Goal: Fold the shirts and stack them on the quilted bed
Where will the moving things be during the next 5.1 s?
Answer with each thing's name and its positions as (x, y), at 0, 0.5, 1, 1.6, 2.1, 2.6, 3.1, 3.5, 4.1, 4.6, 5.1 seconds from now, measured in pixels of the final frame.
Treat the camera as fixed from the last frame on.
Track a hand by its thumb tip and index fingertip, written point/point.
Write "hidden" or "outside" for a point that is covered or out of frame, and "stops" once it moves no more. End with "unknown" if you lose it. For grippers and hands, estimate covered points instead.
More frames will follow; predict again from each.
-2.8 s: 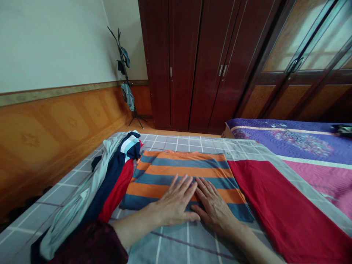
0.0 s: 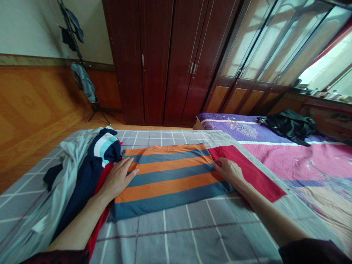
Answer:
orange and blue striped shirt: (168, 178) (167, 176) (159, 177) (143, 176) (144, 176) (146, 177) (145, 176) (145, 175) (150, 177) stops
left hand: (136, 169)/(134, 159) (123, 157)/(123, 154) (114, 153)/(117, 153) (124, 155)/(126, 158) (128, 169)/(131, 153) (121, 169)/(126, 152) (140, 170)/(142, 156) (158, 193)/(158, 169) (162, 201)/(155, 167) (161, 203)/(153, 166) (161, 201)/(156, 169)

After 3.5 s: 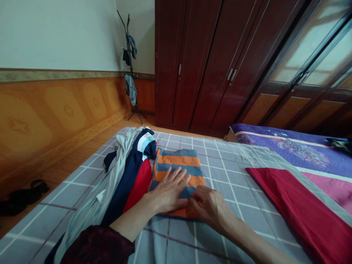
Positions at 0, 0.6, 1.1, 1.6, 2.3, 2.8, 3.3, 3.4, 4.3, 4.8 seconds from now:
left hand: (191, 203)/(191, 177) (194, 213)/(188, 174) (192, 214)/(186, 173) (194, 213)/(188, 176) (195, 213)/(188, 177) (195, 214)/(189, 176) (195, 213)/(186, 175) (194, 212)/(187, 176) (214, 185)/(210, 169) (196, 161)/(192, 150)
right hand: (195, 199)/(195, 205) (189, 176)/(189, 163) (183, 166)/(180, 157) (195, 155)/(198, 157) (177, 162)/(176, 155) (166, 156)/(167, 147) (194, 201)/(194, 180) (192, 203)/(190, 182) (196, 217)/(194, 189) (198, 217)/(195, 190)

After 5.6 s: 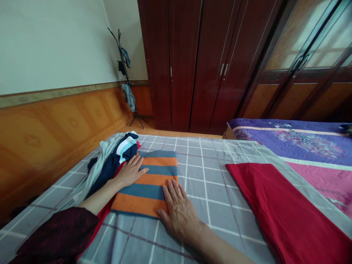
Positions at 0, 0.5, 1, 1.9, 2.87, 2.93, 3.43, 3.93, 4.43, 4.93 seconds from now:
orange and blue striped shirt: (150, 182) (150, 182) (150, 182) (150, 182) (150, 183) (150, 184) (165, 198) (205, 243) (201, 237) (235, 236)
left hand: (148, 170)/(144, 158) (171, 183)/(171, 167) (154, 198)/(151, 174) (149, 213)/(153, 187) (127, 213)/(130, 189) (126, 213)/(130, 189) (143, 194)/(144, 177) (168, 184)/(168, 176) (171, 188)/(169, 187) (201, 180)/(193, 178)
right hand: (158, 212)/(163, 187) (159, 212)/(163, 186) (168, 207)/(166, 184) (170, 202)/(169, 185) (168, 200)/(170, 189) (168, 202)/(168, 190) (192, 212)/(186, 204) unknown

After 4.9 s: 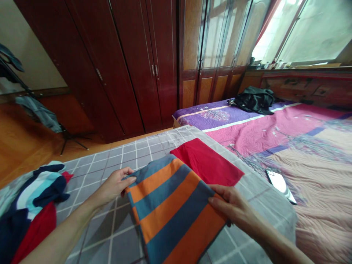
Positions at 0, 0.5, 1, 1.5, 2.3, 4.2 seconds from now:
orange and blue striped shirt: (173, 205) (210, 162) (209, 166) (197, 164) stops
navy polo shirt with light stripes: (19, 213) (19, 213) (19, 213) (19, 213) (19, 213) outside
left hand: (140, 178)/(136, 179) (181, 144)/(177, 143) (178, 153)/(179, 149) (212, 189)/(201, 166) (213, 200)/(194, 165) (50, 199)/(39, 186)
right hand: (207, 199)/(198, 198) (237, 161)/(236, 165) unknown

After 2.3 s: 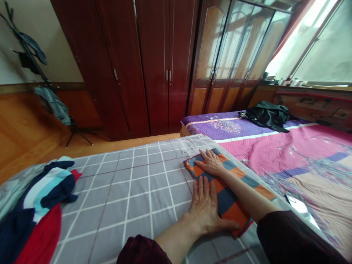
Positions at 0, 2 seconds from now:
navy polo shirt with light stripes: (36, 202) outside
left hand: (243, 231)/(213, 182) (58, 202)/(49, 186)
right hand: (196, 162)/(200, 150) (169, 227)/(161, 207)

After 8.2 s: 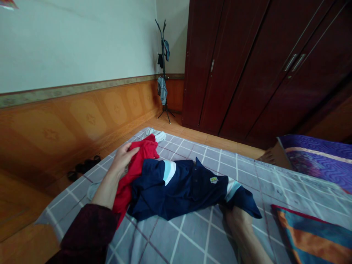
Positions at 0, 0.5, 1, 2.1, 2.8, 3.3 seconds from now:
navy polo shirt with light stripes: hidden (181, 189) (178, 190) (169, 217) (171, 210) (170, 202)
crumpled red shirt: (132, 172) (128, 181) stops
left hand: (142, 150)/(142, 149) (155, 167)/(157, 158) (149, 180)/(150, 180) (179, 256)/outside (162, 179)/(163, 179) (154, 174)/(155, 172)

